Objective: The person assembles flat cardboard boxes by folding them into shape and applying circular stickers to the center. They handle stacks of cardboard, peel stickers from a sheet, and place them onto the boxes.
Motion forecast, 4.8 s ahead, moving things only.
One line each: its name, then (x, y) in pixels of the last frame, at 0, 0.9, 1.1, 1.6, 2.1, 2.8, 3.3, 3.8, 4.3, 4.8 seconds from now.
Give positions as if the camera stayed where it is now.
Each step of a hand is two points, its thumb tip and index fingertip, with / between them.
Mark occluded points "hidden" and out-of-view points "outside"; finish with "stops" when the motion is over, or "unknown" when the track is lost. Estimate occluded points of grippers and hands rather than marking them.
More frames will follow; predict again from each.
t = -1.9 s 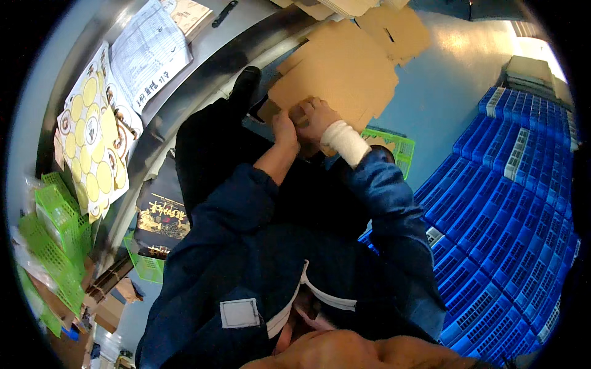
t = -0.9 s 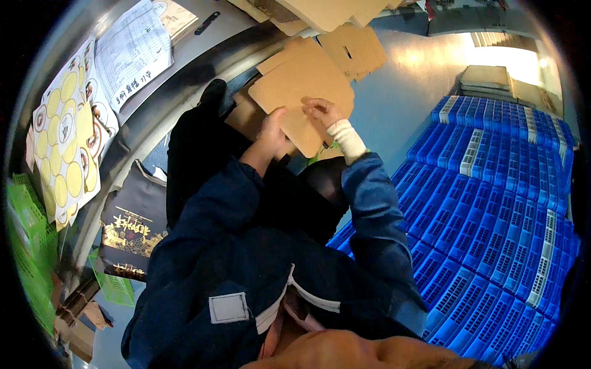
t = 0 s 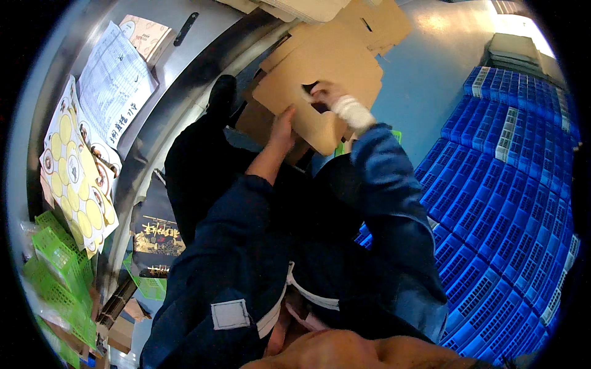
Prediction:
flat printed box blank with window: (319, 78) (293, 56) (304, 56) (317, 144) (263, 286) (242, 283) (224, 214) (219, 201) (217, 186) (124, 196)
stack of flat printed box blanks: hidden hidden hidden outside outside outside hidden hidden outside (169, 295)
left hand: (291, 105)/(298, 103) (247, 91)/(253, 76) (257, 87)/(259, 81) (221, 167)/(238, 148) (219, 292)/(223, 261) (164, 290)/(168, 286) (156, 254)/(163, 242) (152, 241)/(144, 230) (155, 215)/(150, 203) (150, 216)/(146, 202)
right hand: (314, 94)/(311, 90) (300, 105)/(301, 98) (312, 111)/(317, 104) (400, 148)/(402, 145) (453, 177)/(448, 163) (452, 139)/(449, 126) (300, 10)/outside unknown

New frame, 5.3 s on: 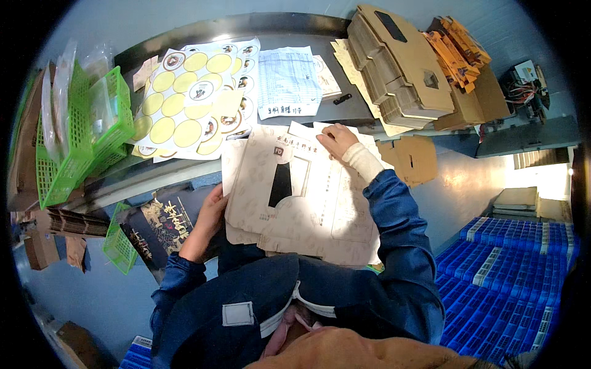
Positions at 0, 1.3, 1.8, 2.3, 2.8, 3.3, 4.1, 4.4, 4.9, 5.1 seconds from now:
stack of flat printed box blanks: (305, 194) (313, 191) (309, 180) (308, 178) hidden hidden (310, 182) stops
left hand: (232, 194)/(238, 183) (252, 198)/(234, 168) stops
right hand: (319, 138)/(326, 134) (301, 143)/(308, 137) (278, 112)/(274, 96) (276, 110)/(273, 94) (277, 110)/(273, 94) (283, 111)/(275, 101) (289, 112)/(275, 106) (291, 113)/(275, 107) (287, 104)/(274, 96) (286, 101)/(272, 90)

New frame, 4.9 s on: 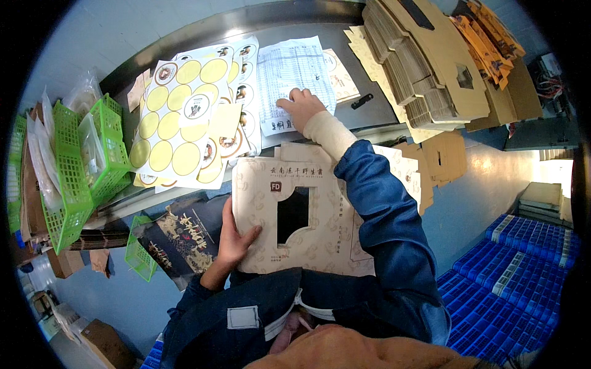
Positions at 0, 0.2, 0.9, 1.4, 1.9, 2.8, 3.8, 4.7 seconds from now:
stack of flat printed box blanks: (320, 212) (320, 211) (318, 212) (318, 219) (295, 229) (285, 202) (298, 217) (298, 217)
flat printed box blank with window: (320, 212) (320, 211) (318, 212) (318, 219) (295, 229) (285, 202) (298, 217) (298, 217)
round white printed sticker: (196, 107) (196, 107) (196, 107) (196, 107) (196, 107) (175, 105) (246, 188) (252, 155)
square sticker backing paper: (196, 107) (196, 107) (196, 107) (196, 107) (196, 107) (175, 105) (246, 188) (252, 155)
round sticker on square backing: hidden hidden hidden hidden hidden (177, 102) (249, 186) (301, 86)
left hand: (257, 228)/(234, 194) (258, 228)/(234, 194) (256, 229)/(233, 196) (256, 228)/(233, 199) (193, 245)/(172, 226) (176, 114)/(174, 110) (224, 172)/(225, 155) (221, 157)/(225, 154)
right hand: (296, 113)/(280, 103) (295, 109)/(277, 96) (294, 102)/(286, 88) (317, 163)/(321, 147) (255, 175)/(264, 156) (244, 158)/(245, 141) (270, 178)/(269, 164) (277, 151)/(274, 128)

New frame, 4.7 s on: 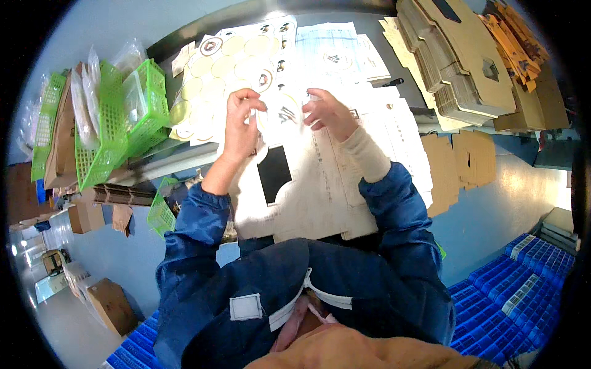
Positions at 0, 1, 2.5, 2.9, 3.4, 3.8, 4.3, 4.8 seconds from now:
round white printed sticker: (286, 113) (290, 205) (282, 201) (309, 200) (304, 212) stops
square sticker backing paper: (286, 113) (282, 198) (265, 253) (265, 251) (267, 255) stops
left hand: (258, 111)/(262, 108) (286, 205)/(291, 199) (275, 210)/(287, 215) (283, 220)/(283, 204) (282, 228)/(278, 204) stops
right hand: (310, 111)/(309, 93) (295, 208)/(295, 200) (302, 220)/(291, 209) (324, 192)/(326, 188) (319, 206)/(322, 202) (317, 204)/(321, 200) stops

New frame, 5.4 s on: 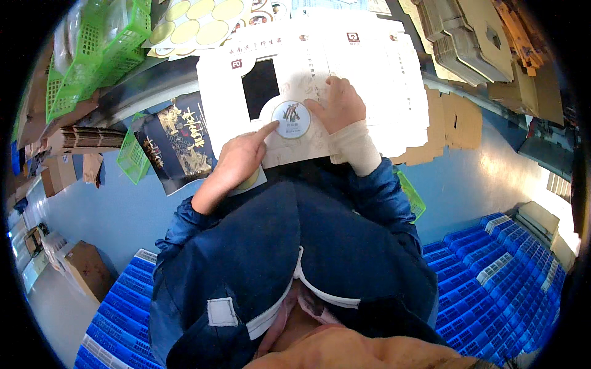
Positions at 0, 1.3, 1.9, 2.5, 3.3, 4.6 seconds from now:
round white printed sticker: (291, 120) hidden (276, 119) stops
square sticker backing paper: (249, 181) hidden (188, 91) (143, 133) (185, 180) (221, 160)
black sheet with gold print: (177, 143) (177, 143) (177, 143) (177, 143) (211, 140) (208, 128)
left hand: (260, 145)/(273, 124) (298, 90)/(280, 70) (194, 99)/(186, 93) (135, 139)/(137, 132) (181, 183)/(179, 182) (218, 164)/(218, 164)
right hand: (305, 103)/(320, 86) (302, 127)/(293, 119) (307, 107)/(295, 106) (277, 110)/(269, 112) (342, 102)/(334, 105) (336, 87)/(328, 93)

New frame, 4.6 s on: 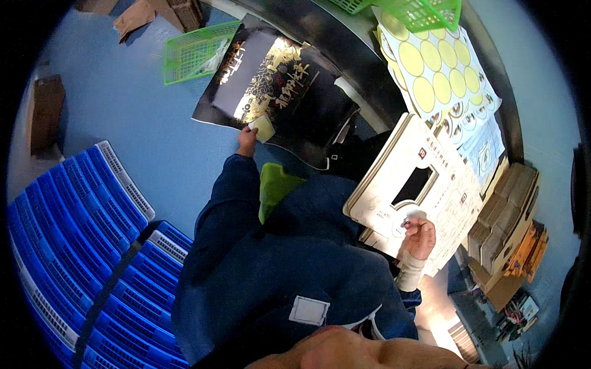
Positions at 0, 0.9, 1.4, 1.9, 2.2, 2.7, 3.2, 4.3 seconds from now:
flat printed box blank with window: (429, 196) (429, 196) (429, 196) (429, 196) (429, 196) (429, 196) (429, 196) (469, 253)
square sticker backing paper: (262, 127) (144, 167) (85, 26) (193, 115) (184, 85) hidden hidden hidden
black sheet with gold print: (277, 88) (133, 108) (82, 20) (122, 41) stops
left hand: (256, 127)/(255, 127) (146, 174)/(143, 168) (81, 42)/(85, 34) (187, 119)/(189, 111) (190, 84)/(193, 80) (301, 111)/(304, 105) (373, 233)/(396, 215) (408, 267)/(446, 251)
right hand: (427, 225)/(420, 221) (431, 226)/(422, 224) (429, 228)/(423, 226) (428, 228)/(422, 225) (428, 229)/(420, 226) (416, 232)/(414, 226) (404, 248)/(405, 243) (447, 308)/(453, 299)

